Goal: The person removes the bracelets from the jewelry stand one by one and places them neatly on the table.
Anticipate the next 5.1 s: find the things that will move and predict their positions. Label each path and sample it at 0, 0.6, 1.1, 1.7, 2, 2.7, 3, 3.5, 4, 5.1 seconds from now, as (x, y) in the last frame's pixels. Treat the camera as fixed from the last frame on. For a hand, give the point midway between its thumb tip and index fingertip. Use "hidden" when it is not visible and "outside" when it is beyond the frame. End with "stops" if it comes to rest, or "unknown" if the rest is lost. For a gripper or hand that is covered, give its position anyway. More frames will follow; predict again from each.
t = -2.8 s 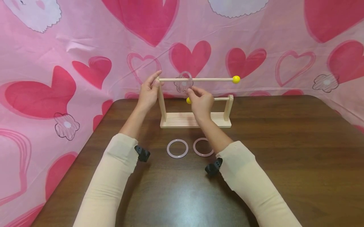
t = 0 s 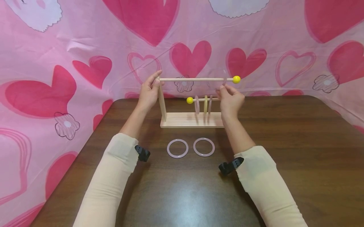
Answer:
translucent mauve bracelet: (225, 80) (230, 78) (232, 77) (235, 78) (238, 79) (239, 85) (238, 88) (238, 93) (234, 104) (234, 133)
right hand: (222, 84) (228, 84) (233, 84) (240, 84) (243, 84) (246, 90) (246, 93) (247, 96) (246, 104) (243, 130)

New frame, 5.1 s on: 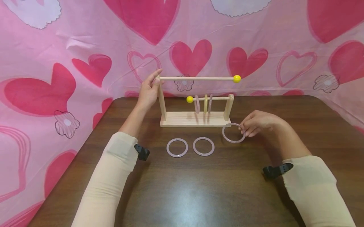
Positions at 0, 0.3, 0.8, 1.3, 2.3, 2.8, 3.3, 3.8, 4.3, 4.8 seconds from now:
translucent mauve bracelet: (234, 133) (232, 139) (230, 144) (230, 147) stops
right hand: (243, 130) (242, 135) (239, 139) (237, 141) (240, 142) (239, 141) (231, 131) (214, 115) (204, 102) (200, 104)

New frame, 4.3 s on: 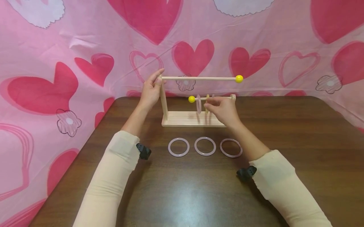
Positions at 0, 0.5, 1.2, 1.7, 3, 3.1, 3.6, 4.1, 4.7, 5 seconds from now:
light pink bracelet: (199, 104) (199, 104) (199, 104) (198, 104) (191, 104) (190, 104) (191, 105) (194, 105) (204, 103) (209, 104)
right hand: (206, 102) (202, 104) (200, 106) (200, 106) (199, 106) (199, 106) (200, 107) (203, 107) (212, 106) (217, 108)

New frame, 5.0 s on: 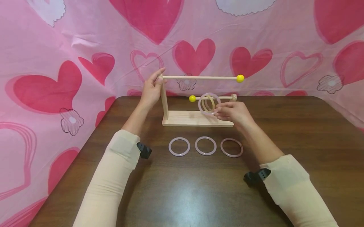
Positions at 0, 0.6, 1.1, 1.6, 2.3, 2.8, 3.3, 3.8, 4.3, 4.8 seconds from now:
light pink bracelet: (210, 104) (217, 105) (224, 106) (228, 107) (238, 110) (245, 113) (250, 121) (255, 133) (260, 140) (260, 146)
right hand: (218, 107) (225, 109) (231, 110) (236, 111) (248, 113) (255, 116) (261, 123) (265, 134) (270, 141) (272, 145)

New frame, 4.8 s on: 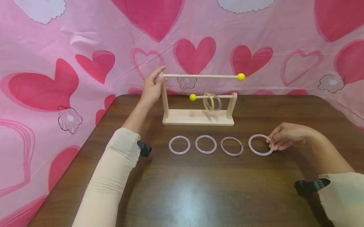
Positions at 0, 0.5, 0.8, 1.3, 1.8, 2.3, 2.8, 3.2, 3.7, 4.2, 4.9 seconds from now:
right hand: (272, 144) (273, 145) (274, 144) (274, 144) (272, 136) (262, 118) (249, 112) (238, 110) (226, 110) (220, 110) (214, 105)

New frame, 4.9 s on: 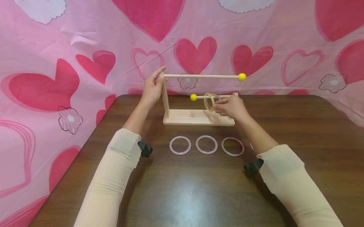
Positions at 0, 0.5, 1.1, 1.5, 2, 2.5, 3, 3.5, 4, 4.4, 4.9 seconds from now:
pale yellow bracelet: (209, 102) (209, 102) (207, 102) (205, 101) (202, 100) (197, 99) (197, 99) (200, 99) (204, 99) (212, 99) (219, 100)
right hand: (215, 105) (214, 103) (214, 102) (213, 101) (210, 100) (206, 99) (206, 99) (209, 99) (215, 99) (222, 99) (229, 100)

